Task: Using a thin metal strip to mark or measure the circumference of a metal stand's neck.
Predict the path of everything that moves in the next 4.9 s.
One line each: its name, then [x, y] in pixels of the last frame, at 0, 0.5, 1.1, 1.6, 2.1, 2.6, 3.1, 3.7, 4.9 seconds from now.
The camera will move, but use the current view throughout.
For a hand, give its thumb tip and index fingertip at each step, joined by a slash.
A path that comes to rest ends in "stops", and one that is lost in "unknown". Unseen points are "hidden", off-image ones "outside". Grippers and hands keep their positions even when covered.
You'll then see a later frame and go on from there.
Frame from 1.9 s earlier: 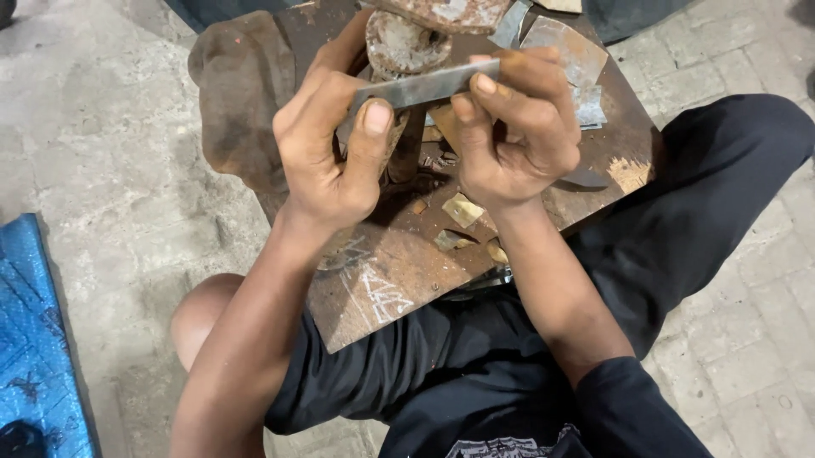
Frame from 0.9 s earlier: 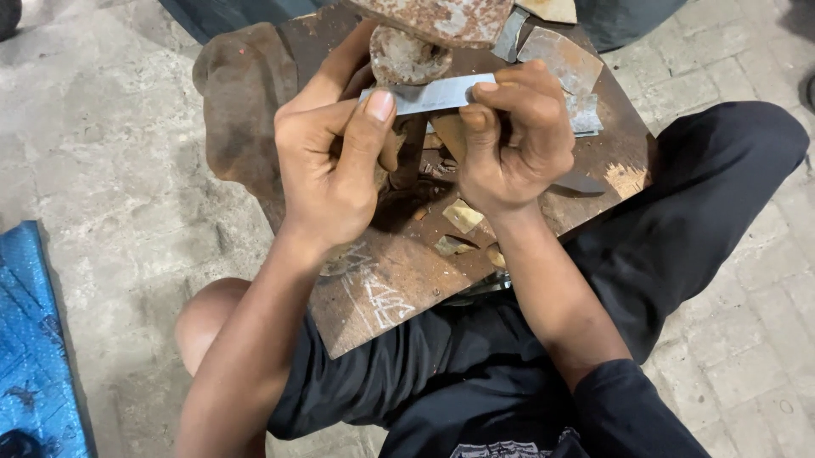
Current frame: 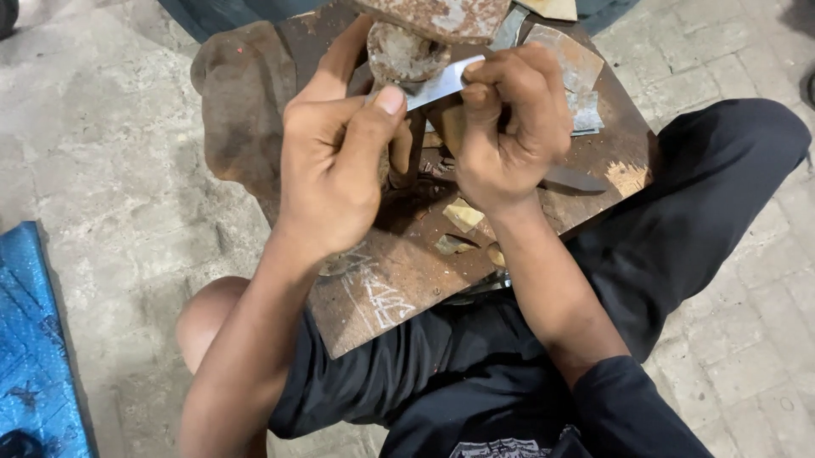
thin metal strip: [430, 87] [427, 85] [424, 91] [419, 98] [421, 94] [424, 103] [422, 97] [421, 100] [435, 111]
left hand: [397, 105]/[402, 178] [399, 105]/[404, 172] [398, 122]/[401, 152] [381, 114]/[373, 152] [385, 108]/[394, 158] [386, 130]/[394, 146] [381, 107]/[384, 151] [376, 114]/[384, 158] [399, 143]/[410, 173]
right hand: [467, 78]/[471, 73] [460, 81]/[470, 77] [452, 96]/[468, 94] [444, 118]/[470, 112] [448, 103]/[469, 95] [449, 108]/[473, 107] [446, 106]/[471, 104] [445, 109]/[470, 106] [457, 109]/[474, 101]

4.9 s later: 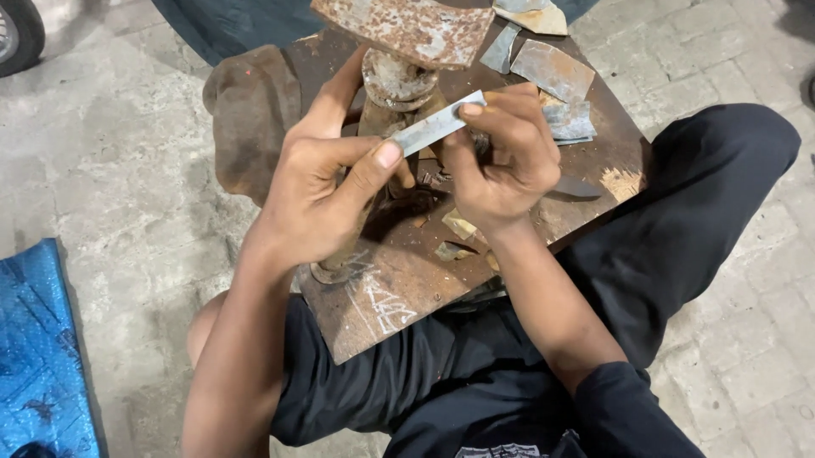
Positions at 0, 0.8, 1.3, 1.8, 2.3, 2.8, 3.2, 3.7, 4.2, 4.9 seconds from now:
thin metal strip: [430, 127] [458, 88] [458, 79] [454, 89] [444, 100] [414, 108] [405, 104] [432, 105] [401, 105] [433, 102]
left hand: [397, 157]/[408, 185] [407, 151]/[401, 138] [413, 147]/[357, 84] [413, 147]/[355, 77] [410, 150]/[358, 75] [402, 141]/[356, 74] [404, 143]/[358, 74] [405, 143]/[356, 73] [410, 140]/[355, 71] [400, 142]/[356, 74]
right hand: [451, 125]/[466, 118] [480, 83]/[472, 81] [475, 63]/[469, 67] [456, 77]/[463, 85] [461, 88]/[452, 99] [433, 93]/[424, 105] [432, 101]/[417, 105] [457, 89]/[449, 102] [421, 92]/[413, 104] [464, 88]/[449, 102]

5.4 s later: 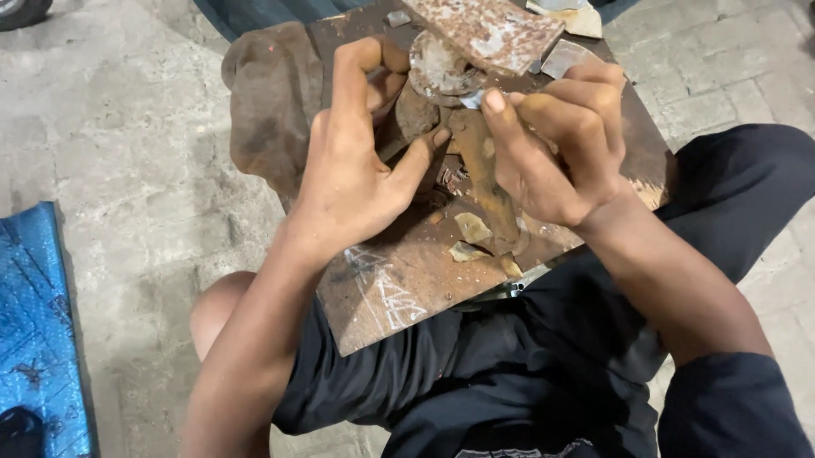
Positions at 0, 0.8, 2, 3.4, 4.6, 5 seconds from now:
thin metal strip: [470, 100] hidden [447, 96] [454, 98] [452, 89] [452, 83]
rusty metal tripod stand: [444, 102] [423, 83] [442, 100] [445, 100] [448, 93] [443, 92]
left hand: [429, 135]/[393, 55] [419, 128]/[378, 44] [429, 132]/[391, 51] [428, 132]/[393, 53] [434, 133]/[394, 43] [438, 128]/[390, 32]
right hand: [497, 91]/[481, 94] [429, 75]/[434, 84] [485, 80]/[469, 95] [491, 88]/[472, 99] [489, 74]/[482, 93] [516, 71]/[479, 77]

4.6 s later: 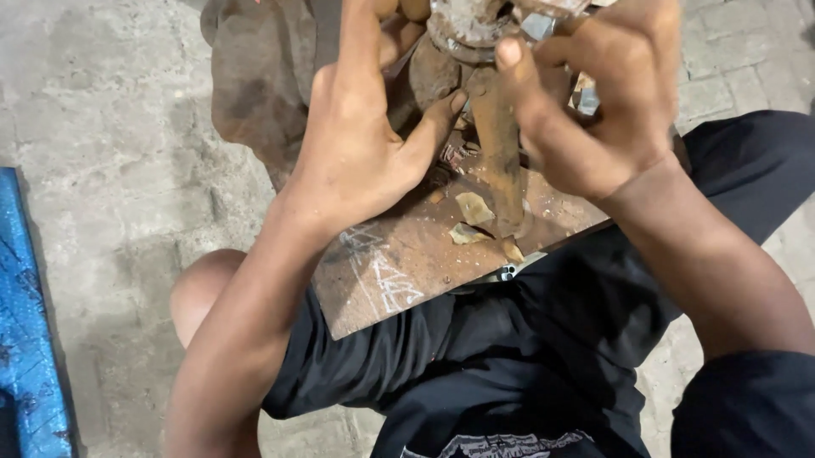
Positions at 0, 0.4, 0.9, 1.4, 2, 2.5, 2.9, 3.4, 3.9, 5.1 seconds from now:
thin metal strip: [471, 53] [470, 47] [481, 70] [460, 56] [469, 54] [465, 51] [475, 57] [473, 41] [465, 52] [446, 26]
left hand: [446, 105]/outside [450, 99]/outside [465, 118]/[459, 71] [407, 45]/[400, 37] [410, 52]/[421, 39] [413, 50]/[429, 22] [426, 60]/[426, 40] [424, 44]/[425, 13] [419, 61]/[419, 32] outside
right hand: [514, 37]/[506, 59] [542, 36]/[502, 41] [506, 78]/[503, 91] [525, 60]/[552, 63] [540, 46]/[551, 62] [533, 42]/[542, 64] [551, 50]/[559, 67] [553, 37]/[554, 52] [541, 34]/[555, 48] [505, 57]/[506, 86]

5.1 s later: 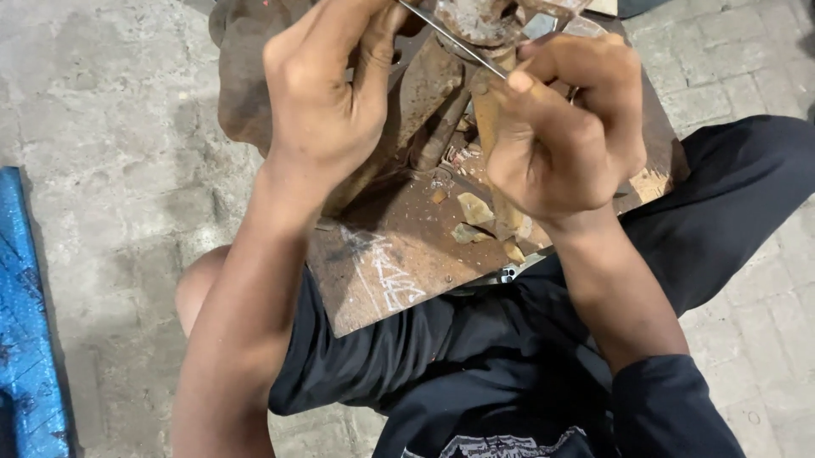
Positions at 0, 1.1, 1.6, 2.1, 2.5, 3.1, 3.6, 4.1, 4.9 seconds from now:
thin metal strip: [453, 38] [464, 62] [458, 87] [474, 90] [475, 64] [476, 55] [502, 65] [471, 76] [471, 44]
rusty metal tripod stand: [475, 59] [475, 59] [475, 59] [475, 59] [475, 59] [475, 59] [485, 74] [482, 62] [480, 72]
left hand: [396, 11]/outside [394, 28]/outside [398, 65]/[411, 49] [425, 48]/[434, 26] [415, 29]/outside [417, 39]/[424, 21] [433, 78]/[441, 59] [410, 53]/[417, 30] [395, 36]/outside
right hand: [509, 68]/[510, 96] [516, 96]/[523, 117] [509, 119]/[530, 136] [520, 130]/[528, 153] [526, 97]/[514, 114] [544, 67]/[552, 87] [551, 53]/[582, 52] [542, 92]/[550, 106] [540, 49]/[544, 79]

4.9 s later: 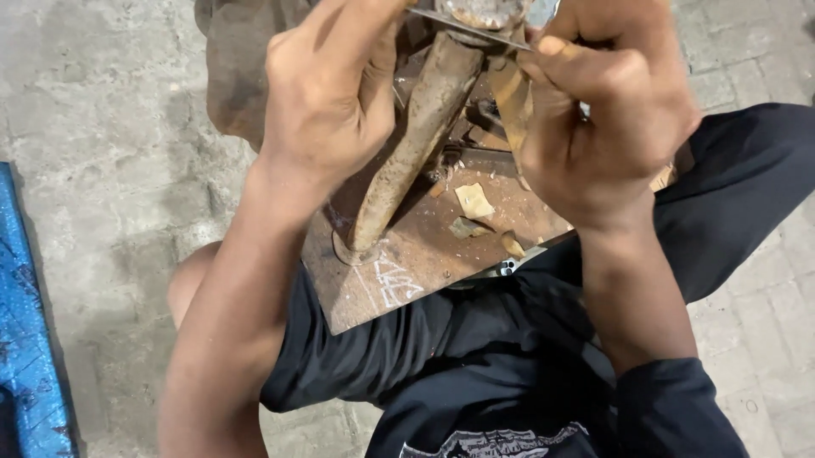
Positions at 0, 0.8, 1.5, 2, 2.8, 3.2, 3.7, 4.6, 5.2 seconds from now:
thin metal strip: [470, 29] [475, 72] [477, 81] [494, 56] [487, 51] [491, 54] [487, 40] [501, 42] [496, 29]
left hand: [390, 22]/outside [393, 34]/[422, 13] [404, 72]/[419, 53] [401, 33]/[428, 11] [398, 36]/[420, 4] [407, 42]/[422, 13] [403, 35]/outside [418, 20]/outside [410, 20]/outside
right hand: [543, 34]/[547, 66] [533, 92]/[535, 125] [556, 71]/[557, 113] [579, 55]/[557, 80] [571, 44]/[568, 85] [573, 53]/[561, 88] [562, 33]/[565, 73] [579, 47]/[557, 78] [567, 31]/[575, 66]

